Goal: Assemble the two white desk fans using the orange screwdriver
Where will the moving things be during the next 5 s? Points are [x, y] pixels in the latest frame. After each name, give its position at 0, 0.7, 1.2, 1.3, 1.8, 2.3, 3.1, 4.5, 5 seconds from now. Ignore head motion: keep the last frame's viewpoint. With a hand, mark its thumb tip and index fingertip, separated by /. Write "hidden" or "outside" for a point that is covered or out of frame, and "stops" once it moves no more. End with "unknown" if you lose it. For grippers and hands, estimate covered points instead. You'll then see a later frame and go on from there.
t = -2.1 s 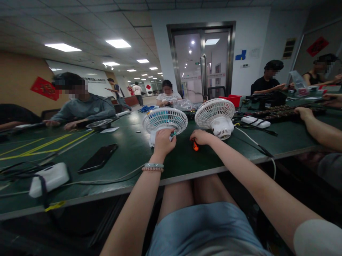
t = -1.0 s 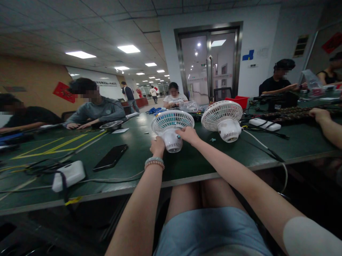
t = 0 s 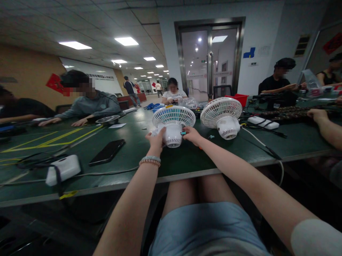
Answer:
left hand: [165, 128]/[152, 131] [168, 127]/[153, 130] [167, 127]/[149, 128] [167, 127]/[148, 127] [168, 127]/[148, 126] [171, 128]/[151, 123] [170, 127]/[151, 123] unknown

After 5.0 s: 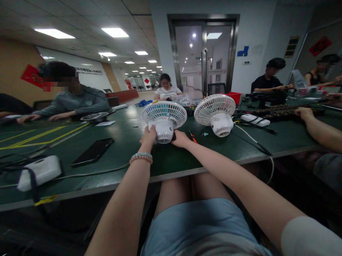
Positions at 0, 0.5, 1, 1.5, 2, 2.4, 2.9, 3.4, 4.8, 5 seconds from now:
light blue plastic pin: [205, 134] [205, 134] [205, 134] [205, 134] [205, 134] [205, 134] [205, 134] hidden hidden [207, 127]
right hand: [172, 143]/[171, 136] [171, 144]/[171, 137] [173, 145]/[170, 137] [174, 143]/[171, 135] [180, 137]/[178, 131] [182, 150]/[181, 142] [224, 115]/[216, 113] [215, 127]/[214, 119] [216, 133]/[213, 121] [214, 132]/[211, 122]

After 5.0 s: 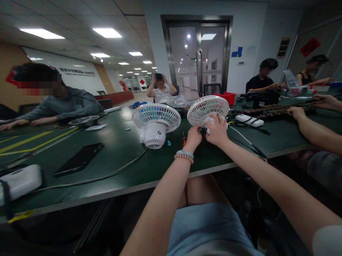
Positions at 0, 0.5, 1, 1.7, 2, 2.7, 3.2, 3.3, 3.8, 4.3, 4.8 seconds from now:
right hand: [208, 134]/[205, 124] [207, 130]/[205, 126] [207, 130]/[206, 128] [207, 130]/[206, 129] [207, 130]/[206, 129] [203, 131]/[204, 129] [203, 130]/[202, 130] [204, 130]/[202, 130] [205, 129]/[202, 127] [210, 128]/[207, 124] [211, 127]/[208, 125]

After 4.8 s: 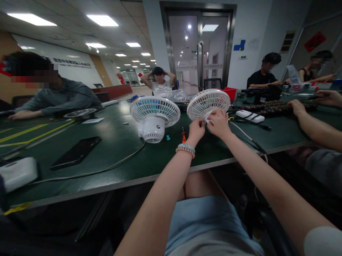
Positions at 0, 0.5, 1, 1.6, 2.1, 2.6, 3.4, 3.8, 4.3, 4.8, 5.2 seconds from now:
left hand: [204, 124]/[205, 121] [205, 124]/[205, 121] [205, 124]/[205, 122] [194, 133]/[197, 130] [196, 130]/[198, 133] [198, 124]/[200, 123] [201, 123]/[204, 122] stops

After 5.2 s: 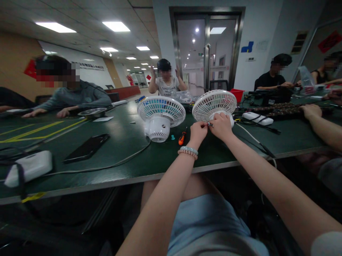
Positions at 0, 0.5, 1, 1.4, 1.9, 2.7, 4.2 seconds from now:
orange and black screwdriver: [183, 137] [183, 137] [183, 137] [184, 138] [184, 128] [184, 123] [187, 123]
left hand: [207, 125]/[209, 125] [206, 129]/[209, 125] [204, 130]/[209, 125] [201, 134]/[201, 124] [182, 129]/[181, 129] [178, 123]/[178, 123] [180, 121]/[181, 122]

